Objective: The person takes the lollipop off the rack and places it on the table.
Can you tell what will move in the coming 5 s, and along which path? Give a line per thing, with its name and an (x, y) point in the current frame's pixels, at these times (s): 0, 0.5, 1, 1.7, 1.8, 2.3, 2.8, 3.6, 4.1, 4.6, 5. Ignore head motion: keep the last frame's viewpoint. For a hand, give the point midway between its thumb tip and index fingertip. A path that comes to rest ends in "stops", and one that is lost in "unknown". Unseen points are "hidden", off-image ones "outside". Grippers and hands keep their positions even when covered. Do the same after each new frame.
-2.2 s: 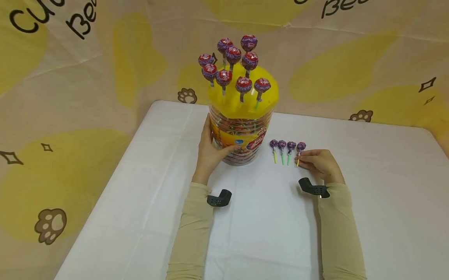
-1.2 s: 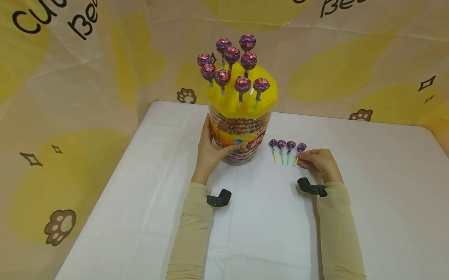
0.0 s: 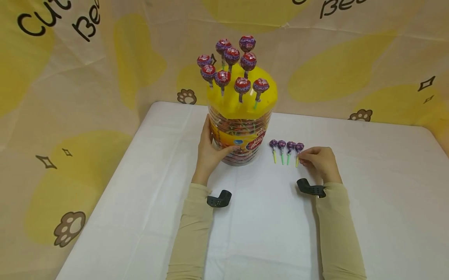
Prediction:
purple lollipop with green stick: (260, 90) (260, 90) (260, 90) (260, 90) (260, 90) (260, 90) (260, 90) (265, 84) (291, 86) (309, 103) (315, 120)
right hand: (299, 155) (297, 144) (299, 136) (282, 121) (277, 118) (263, 103) (256, 98) (261, 90) (283, 94) (302, 109) (309, 125)

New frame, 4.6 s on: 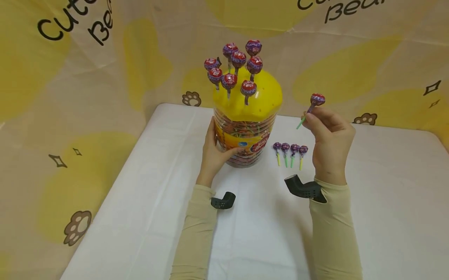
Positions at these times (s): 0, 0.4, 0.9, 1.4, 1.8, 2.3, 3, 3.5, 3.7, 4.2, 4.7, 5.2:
purple lollipop with green stick: (314, 106) (319, 123) (322, 137) (315, 149) (312, 154) (310, 154) (309, 155) (307, 155) stops
right hand: (307, 111) (314, 128) (318, 140) (312, 152) (311, 157) (311, 158) (308, 159) (309, 159) (309, 159) (313, 154) (308, 147) (303, 136)

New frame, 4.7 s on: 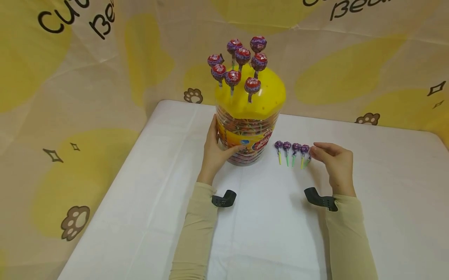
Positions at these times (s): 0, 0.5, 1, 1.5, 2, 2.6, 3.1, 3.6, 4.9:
purple lollipop with yellow stick: (252, 90) (252, 90) (252, 90) (252, 90) (252, 90) (251, 90) (251, 89) (257, 84) (301, 113)
right hand: (311, 146) (306, 136) (288, 125) (267, 111) (256, 102) (247, 98) (247, 97) (251, 93) (293, 121)

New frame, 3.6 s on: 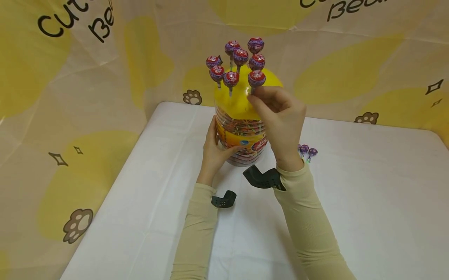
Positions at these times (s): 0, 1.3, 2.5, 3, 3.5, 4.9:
purple lollipop with yellow stick: (255, 85) (299, 113) (327, 131) (322, 147) (321, 157) (319, 160)
right hand: (250, 94) (291, 121) (320, 136) (317, 152) (318, 161) (319, 164)

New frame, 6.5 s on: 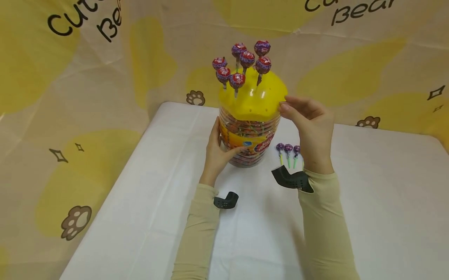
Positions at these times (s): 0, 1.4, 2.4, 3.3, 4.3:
purple lollipop with yellow stick: (262, 70) (263, 67) (303, 96) (327, 129) (339, 161)
right hand: (281, 101) (259, 73) (298, 103) (320, 134) (335, 163)

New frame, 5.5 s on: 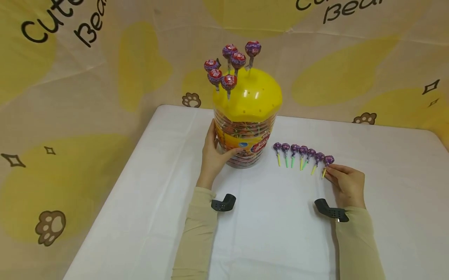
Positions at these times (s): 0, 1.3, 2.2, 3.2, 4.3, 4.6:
right hand: (326, 167) (325, 164) (322, 148) (298, 111) (260, 72) (254, 65)

